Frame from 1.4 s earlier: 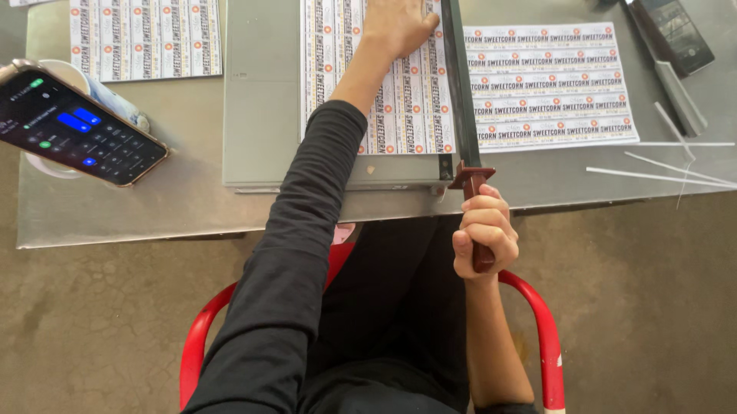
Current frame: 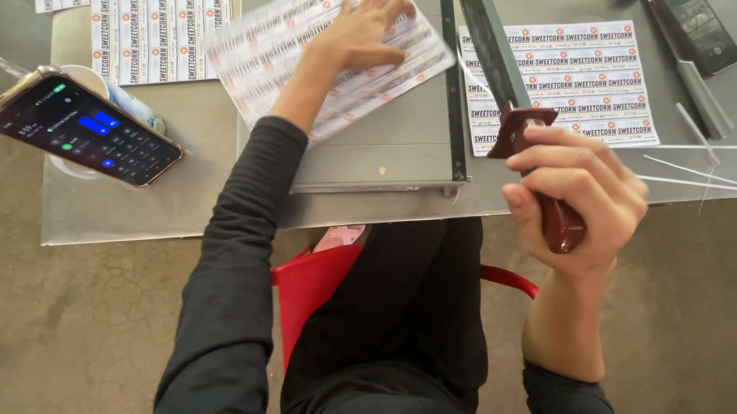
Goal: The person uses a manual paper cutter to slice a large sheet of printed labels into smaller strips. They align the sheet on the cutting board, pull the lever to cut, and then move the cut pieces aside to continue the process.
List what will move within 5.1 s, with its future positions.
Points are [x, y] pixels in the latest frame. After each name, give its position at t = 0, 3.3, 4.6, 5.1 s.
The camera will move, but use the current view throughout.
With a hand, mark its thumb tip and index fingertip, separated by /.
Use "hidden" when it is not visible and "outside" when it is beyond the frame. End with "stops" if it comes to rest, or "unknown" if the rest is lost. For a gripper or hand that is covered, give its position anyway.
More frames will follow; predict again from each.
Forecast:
paper cutter blade arm with brown handle: [519, 115] [481, 145] [512, 106] [514, 75]
right hand: [503, 175]/[530, 182] [465, 212]/[478, 222] [528, 174]/[534, 178] [533, 114]/[552, 128]

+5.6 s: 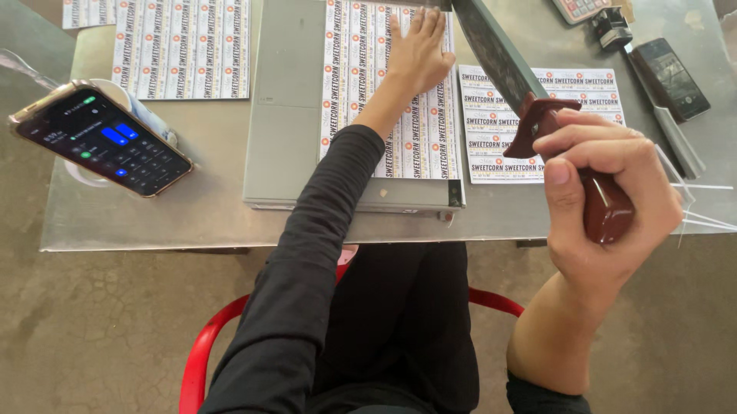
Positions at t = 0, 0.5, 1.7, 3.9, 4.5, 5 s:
paper cutter blade arm with brown handle: [533, 106] [530, 106] [494, 160] [471, 177] [531, 124] [522, 120]
printed SWEETCORN label sheet: [389, 87] [391, 77] [396, 79] [393, 81] [267, 69] [232, 53]
left hand: [446, 53]/[438, 10] [447, 46]/[440, 2] [442, 45]/[439, 8] [438, 41]/[412, 15] [313, 30]/[283, 7] unknown
right hand: [551, 150]/[569, 155] [539, 153]/[557, 158] [480, 224]/[493, 232] [462, 247]/[469, 249] [542, 168]/[557, 167] [534, 174]/[551, 174]

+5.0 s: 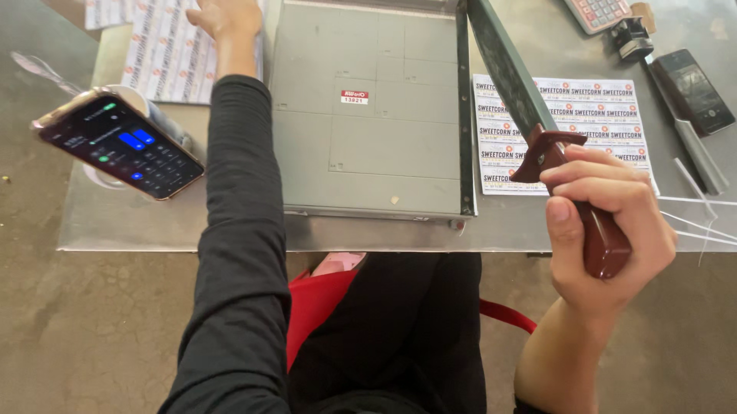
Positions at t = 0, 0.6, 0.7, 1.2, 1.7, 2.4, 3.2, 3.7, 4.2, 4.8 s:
paper cutter blade arm with brown handle: [539, 132] [543, 144] [551, 141] [550, 142] [550, 142] [548, 147] [545, 134] stops
printed SWEETCORN label sheet: [253, 62] [213, 43] stops
printed SWEETCORN label sheet: [562, 135] [562, 135] [580, 135] [594, 141] [566, 259] [429, 164] [390, 79] [377, 71] stops
right hand: [551, 187]/[569, 187] [514, 239]/[586, 178] [516, 239]/[588, 180] [626, 264]/[674, 239] [579, 298]/[633, 264] [547, 261]/[610, 210] [565, 200]/[577, 183] [572, 194]/[582, 178] [574, 200]/[581, 184] [571, 199]/[577, 186]

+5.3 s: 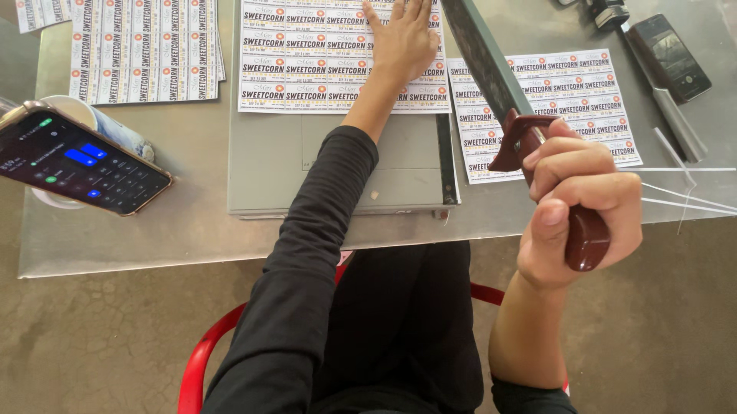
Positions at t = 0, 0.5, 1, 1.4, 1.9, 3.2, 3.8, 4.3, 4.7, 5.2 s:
paper cutter blade arm with brown handle: [516, 123] [494, 153] [485, 160] [483, 163] [477, 167] [534, 119] [547, 96] [547, 92] [543, 93] [538, 104]
printed SWEETCORN label sheet: [344, 48] [345, 48] [343, 50] [343, 49] [344, 49] [336, 64] [380, 86] [383, 68] stops
left hand: [430, 31]/outside [429, 28]/outside [426, 27]/outside [426, 27]/outside [426, 28]/outside [434, 67]/[394, 10] [436, 49]/[419, 4] [438, 33]/outside stops
right hand: [550, 207]/[561, 187] [500, 242]/[507, 231] [484, 245]/[492, 239] [479, 248]/[488, 242] [471, 251]/[479, 249] [566, 194]/[582, 187] [580, 148]/[613, 133] [576, 141]/[611, 126] [574, 150]/[609, 134] [561, 173]/[589, 158]

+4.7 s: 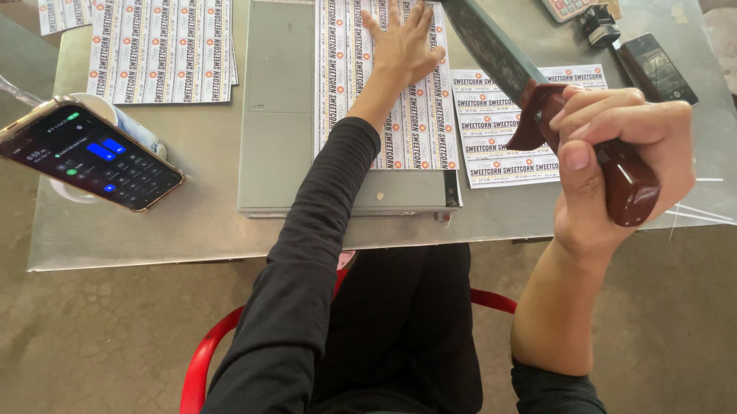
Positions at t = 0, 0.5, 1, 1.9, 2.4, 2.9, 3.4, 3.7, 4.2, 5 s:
paper cutter blade arm with brown handle: [536, 101] [534, 112] [514, 143] [495, 165] [489, 167] [486, 169] [480, 174] [479, 175] [487, 170] [549, 109]
printed SWEETCORN label sheet: [385, 78] [386, 80] [387, 84] [384, 86] [385, 83] [384, 85] [383, 84] [383, 83] [375, 85] [344, 61]
left hand: [436, 51]/[425, 2] [437, 50]/[425, 5] [436, 48]/[426, 8] [435, 50]/[427, 7] [433, 50]/[426, 7] [435, 51]/[427, 7] [435, 50]/[426, 10] [436, 45]/[428, 12] [425, 55]/[387, 9] [436, 52]/[433, 13]
right hand: [564, 146]/[595, 134] [553, 165]/[578, 155] [513, 216]/[530, 204] [486, 240]/[497, 233] [476, 241]/[488, 238] [473, 245]/[485, 243] [467, 254]/[478, 248] [465, 252]/[476, 249] [489, 243]/[497, 235] [576, 157]/[587, 136]

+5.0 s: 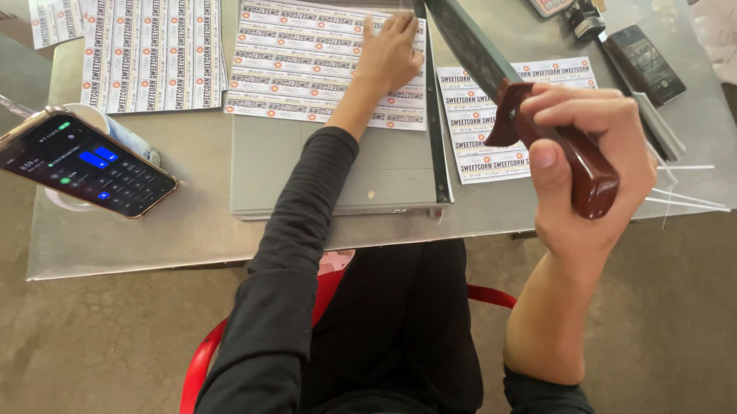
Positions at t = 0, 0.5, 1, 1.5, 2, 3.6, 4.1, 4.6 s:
paper cutter blade arm with brown handle: [511, 98] [502, 91] [503, 91] [495, 115] [482, 135] [470, 160] [466, 163] [473, 160]
left hand: [417, 53]/[413, 15] [420, 42]/[413, 8] [421, 40]/[414, 6] [421, 41]/[414, 7] [419, 41]/[411, 9] [421, 41]/[410, 32] [421, 42]/[408, 36] [417, 41]/[383, 18]
right hand: [537, 143]/[551, 123] [515, 141]/[539, 124] [517, 145]/[537, 130] [500, 175]/[520, 163] [482, 198]/[498, 189] [462, 229]/[473, 223] [459, 232]/[470, 229] [472, 217]/[485, 209]

